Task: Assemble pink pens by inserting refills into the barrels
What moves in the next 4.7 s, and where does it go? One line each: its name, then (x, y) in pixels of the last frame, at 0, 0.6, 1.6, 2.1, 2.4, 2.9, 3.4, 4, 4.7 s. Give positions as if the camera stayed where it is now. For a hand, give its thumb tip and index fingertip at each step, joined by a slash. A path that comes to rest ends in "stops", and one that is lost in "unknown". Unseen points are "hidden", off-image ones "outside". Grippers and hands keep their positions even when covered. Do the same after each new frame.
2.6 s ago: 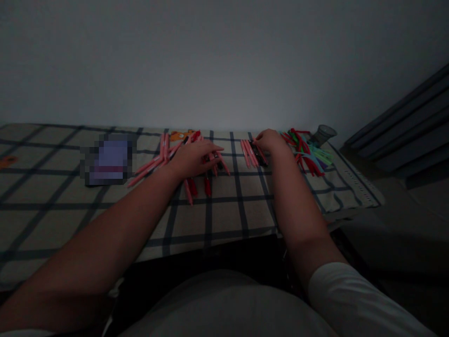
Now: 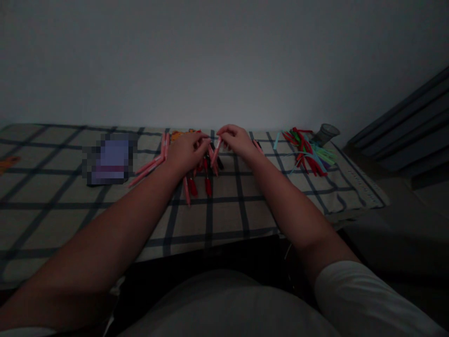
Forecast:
pink pen barrel: (218, 145) (207, 142) stops
pink pen tip section: (214, 160) (214, 132) (218, 137) stops
right hand: (221, 136)/(215, 135) (211, 128)/(215, 129) (213, 122)/(222, 140) (208, 121)/(223, 141) (209, 121)/(222, 141) (210, 121)/(222, 142) (208, 122)/(223, 143) (214, 130)/(220, 141) (214, 130)/(218, 140)

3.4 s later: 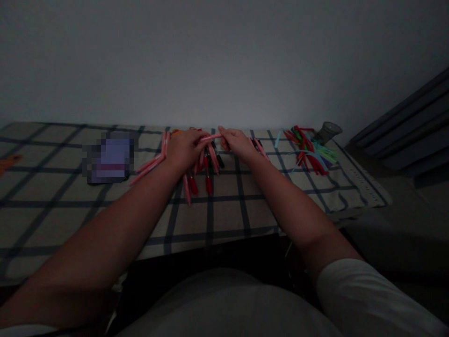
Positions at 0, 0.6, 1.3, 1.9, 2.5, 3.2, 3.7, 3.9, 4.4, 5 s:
right hand: (208, 120)/(223, 141) (215, 128)/(220, 139) (214, 129)/(219, 138) (211, 123)/(223, 141) (217, 132)/(218, 138) (215, 127)/(225, 144) (217, 133)/(219, 137) (217, 136)/(218, 136) (216, 127)/(223, 141) (220, 133)/(220, 139)

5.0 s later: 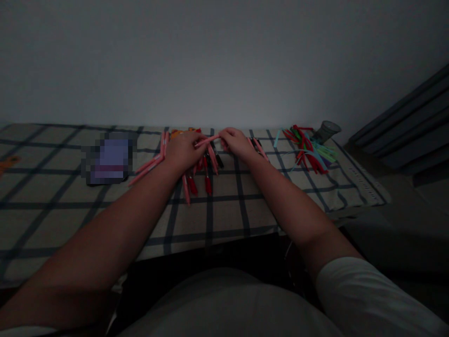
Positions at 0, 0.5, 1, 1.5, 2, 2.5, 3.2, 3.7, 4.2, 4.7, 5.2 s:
pink pen tip section: (216, 137) (217, 136) (216, 138) (217, 136) (216, 135) (217, 135) (217, 136) (218, 134) (220, 131) (225, 128) (230, 126)
right hand: (220, 133)/(219, 139) (217, 126)/(221, 138) (216, 129)/(221, 141) (218, 130)/(220, 138) (217, 131)/(219, 135) (216, 125)/(219, 136) (217, 127)/(222, 138) (217, 123)/(223, 136) (218, 113)/(225, 131) (226, 108)/(230, 127) (232, 105)/(235, 124)

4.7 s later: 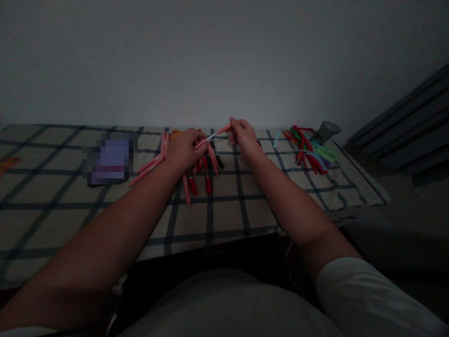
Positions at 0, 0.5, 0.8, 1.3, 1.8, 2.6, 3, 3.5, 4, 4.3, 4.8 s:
pink pen tip section: (225, 128) (230, 126) (229, 131) (232, 135) (230, 148) stops
right hand: (226, 109)/(230, 127) (232, 106)/(235, 124) (226, 114)/(233, 124) (226, 134)/(225, 136) (224, 145)/(225, 138) (225, 143)/(226, 143) (224, 144)/(227, 143) (224, 144)/(227, 143) (229, 138)/(227, 136) (221, 134)/(215, 129) (218, 138)/(213, 135)

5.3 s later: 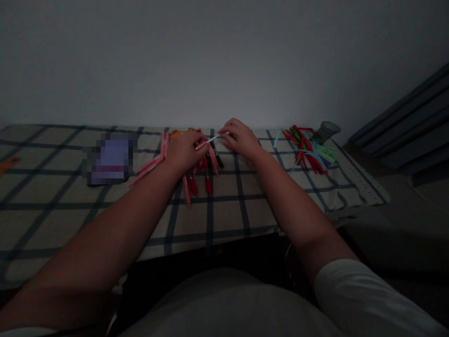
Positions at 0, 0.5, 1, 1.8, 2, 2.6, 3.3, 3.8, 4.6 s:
right hand: (222, 135)/(215, 136) (226, 131)/(221, 132) (226, 142)/(222, 141) (226, 146)/(226, 148) (227, 146)/(225, 148) (227, 145)/(224, 145) (219, 134)/(217, 133) (217, 143)/(210, 140) (218, 143)/(216, 143)

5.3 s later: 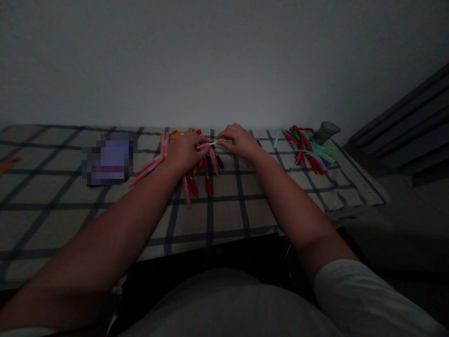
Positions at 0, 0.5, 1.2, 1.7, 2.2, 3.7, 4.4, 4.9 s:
white pen refill: (214, 142) (216, 141) (223, 132) (227, 145) (227, 149) (228, 150) hidden hidden
right hand: (218, 143)/(215, 143) (220, 140)/(218, 142) (232, 135)/(230, 136) (229, 147)/(233, 147) (228, 150)/(233, 155) (225, 131)/(225, 135) (216, 145)/(209, 141) (214, 143)/(208, 139)

